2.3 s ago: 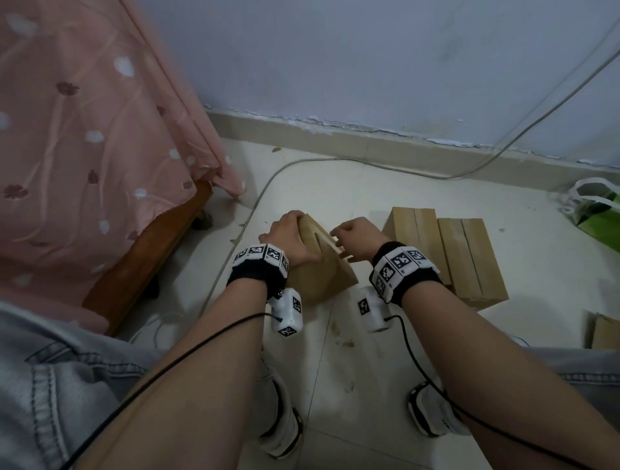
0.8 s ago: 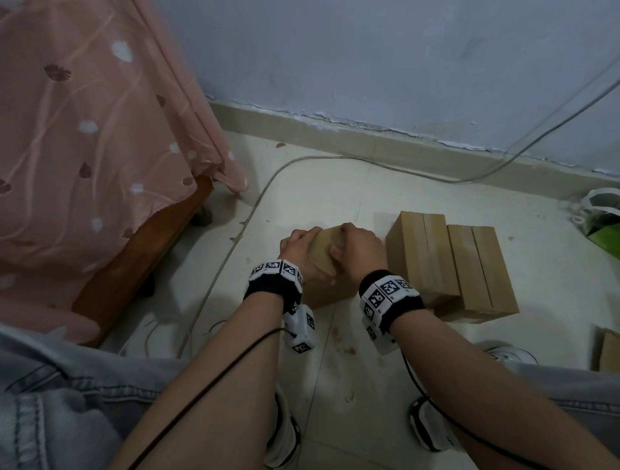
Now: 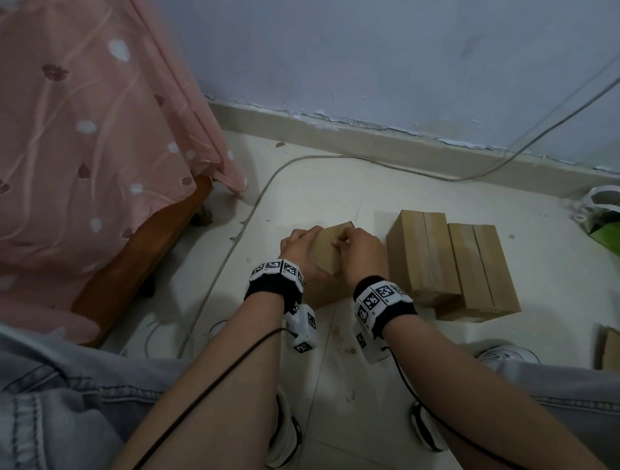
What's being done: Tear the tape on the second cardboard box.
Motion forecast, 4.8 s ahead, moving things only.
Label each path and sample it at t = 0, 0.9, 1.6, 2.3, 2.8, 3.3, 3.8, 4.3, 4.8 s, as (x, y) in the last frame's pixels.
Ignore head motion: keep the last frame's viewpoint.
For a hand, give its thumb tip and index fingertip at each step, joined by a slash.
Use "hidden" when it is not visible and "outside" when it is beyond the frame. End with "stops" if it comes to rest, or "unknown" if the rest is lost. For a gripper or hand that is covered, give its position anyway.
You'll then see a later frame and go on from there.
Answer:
right hand: (338, 238)/(341, 241) (342, 256)/(345, 241) (345, 240)/(354, 235) (340, 243)/(351, 238) (358, 237)/(358, 232) (347, 240)/(351, 243) (351, 237)/(355, 242) (358, 236)/(354, 240) (354, 239)/(351, 247)

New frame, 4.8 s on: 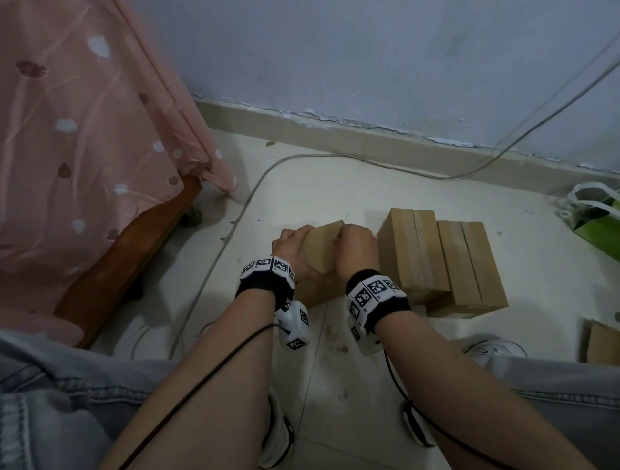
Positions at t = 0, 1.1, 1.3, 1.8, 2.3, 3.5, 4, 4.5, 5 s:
small brown cardboard box: (321, 263) (339, 245) (342, 258) (331, 267) (324, 269) (341, 272) (330, 276) (320, 275) (343, 264)
strip of clear tape: hidden (352, 222) (346, 228) (364, 238) (330, 250) (352, 241) (380, 245) (383, 244) (365, 237)
left hand: (327, 278)/(311, 228) (334, 271)/(317, 208) (337, 272)/(334, 210) (298, 302)/(303, 240) (303, 300)/(306, 239) (333, 302)/(322, 241) (308, 306)/(316, 248) (298, 303)/(306, 249) (330, 290)/(315, 225)
right hand: (344, 237)/(341, 245) (368, 220)/(375, 201) (360, 225)/(351, 213) (385, 233)/(371, 229) (333, 250)/(333, 252) (371, 231)/(374, 223) (405, 233)/(407, 225) (427, 233)/(429, 220) (387, 232)/(390, 219)

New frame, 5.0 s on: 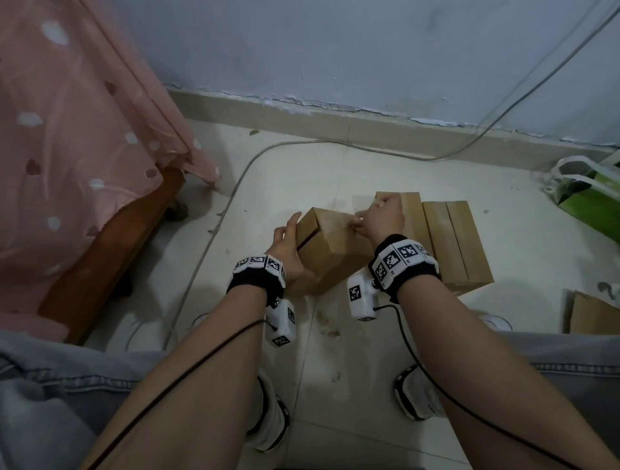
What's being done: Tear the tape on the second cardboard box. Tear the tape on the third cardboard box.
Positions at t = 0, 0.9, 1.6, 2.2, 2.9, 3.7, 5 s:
small brown cardboard box: (328, 249) (319, 250) (298, 249) (293, 237) (301, 239) stops
strip of clear tape: (350, 221) (350, 222) (399, 196) (374, 225) hidden hidden hidden
left hand: (317, 276)/(299, 212) (313, 267)/(290, 214) (287, 270)/(263, 224) (286, 259)/(254, 215) (292, 268)/(263, 220) stops
right hand: (371, 215)/(374, 201) (375, 217)/(380, 203) (431, 204)/(435, 192) (367, 245)/(364, 245) (339, 305)/(339, 297) (341, 305)/(337, 303) (316, 288)/(321, 295)

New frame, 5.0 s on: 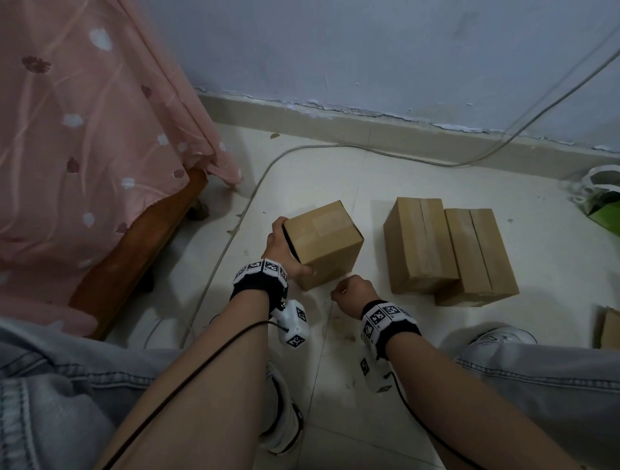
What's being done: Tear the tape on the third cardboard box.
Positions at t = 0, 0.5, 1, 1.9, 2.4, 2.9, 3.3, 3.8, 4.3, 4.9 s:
small brown cardboard box: (325, 243) (325, 244) (339, 268) (339, 277) (336, 280) (332, 280) (332, 280) (332, 279) (335, 278) (331, 281)
left hand: (314, 270)/(286, 222) (314, 267)/(284, 213) (322, 287)/(304, 236) (337, 270)/(317, 249) stops
right hand: (334, 292)/(338, 299) (349, 268)/(355, 280) (381, 250)/(388, 241) (356, 256)/(366, 238) (331, 270)/(349, 248) (329, 272)/(350, 253) (341, 264)/(351, 255) (346, 264)/(344, 265) (373, 266)/(369, 243) (339, 261)/(344, 254)

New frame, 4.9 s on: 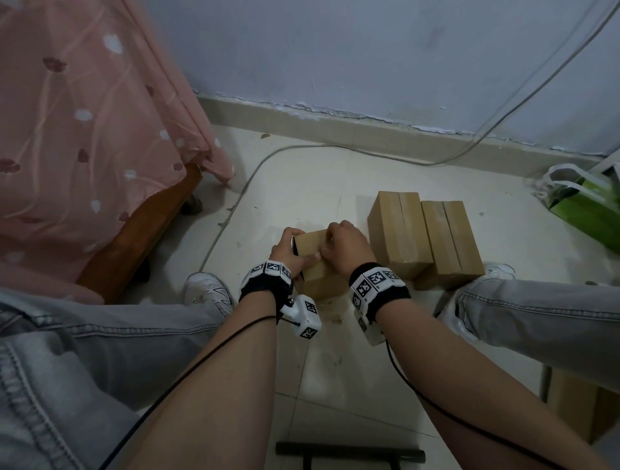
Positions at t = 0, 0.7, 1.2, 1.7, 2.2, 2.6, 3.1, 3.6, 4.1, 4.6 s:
right hand: (325, 245)/(330, 240) (328, 243)/(332, 240) (327, 243)/(331, 241) (329, 241)/(333, 240) (330, 242)/(332, 242) (327, 240)/(333, 242) (332, 238)/(335, 239) (329, 240)/(334, 240) (328, 243)/(334, 239) (336, 236)/(336, 235)

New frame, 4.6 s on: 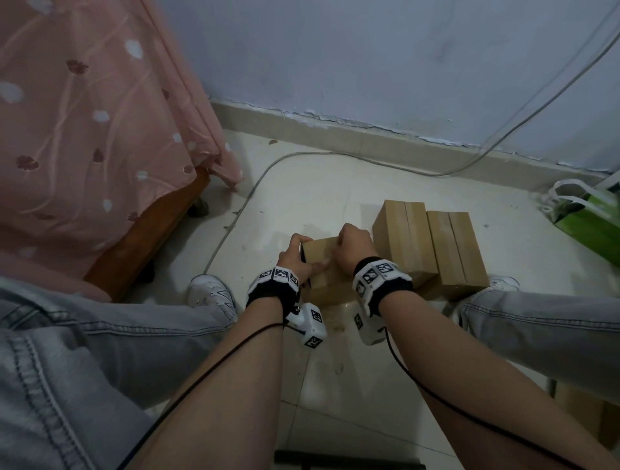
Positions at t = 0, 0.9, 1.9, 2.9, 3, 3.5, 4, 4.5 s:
small brown cardboard box: (325, 270) (333, 268) (333, 266) (331, 265) (327, 264) (312, 268) (309, 252) (317, 261)
strip of clear tape: hidden (347, 250) (357, 247) (348, 244) (351, 242) (395, 232) (381, 251) hidden
left hand: (333, 260)/(313, 244) (330, 260)/(315, 242) (325, 258)/(309, 241) (337, 282)/(324, 226) (329, 277)/(315, 225) (296, 298)/(269, 248) (298, 273)/(272, 225) (312, 277)/(308, 221)
right hand: (343, 243)/(343, 241) (354, 251)/(357, 252) (361, 249)/(360, 255) (369, 232)/(360, 231) (380, 230)/(370, 227) (435, 232)/(428, 219) (382, 251)/(379, 252) (366, 277)/(369, 275)

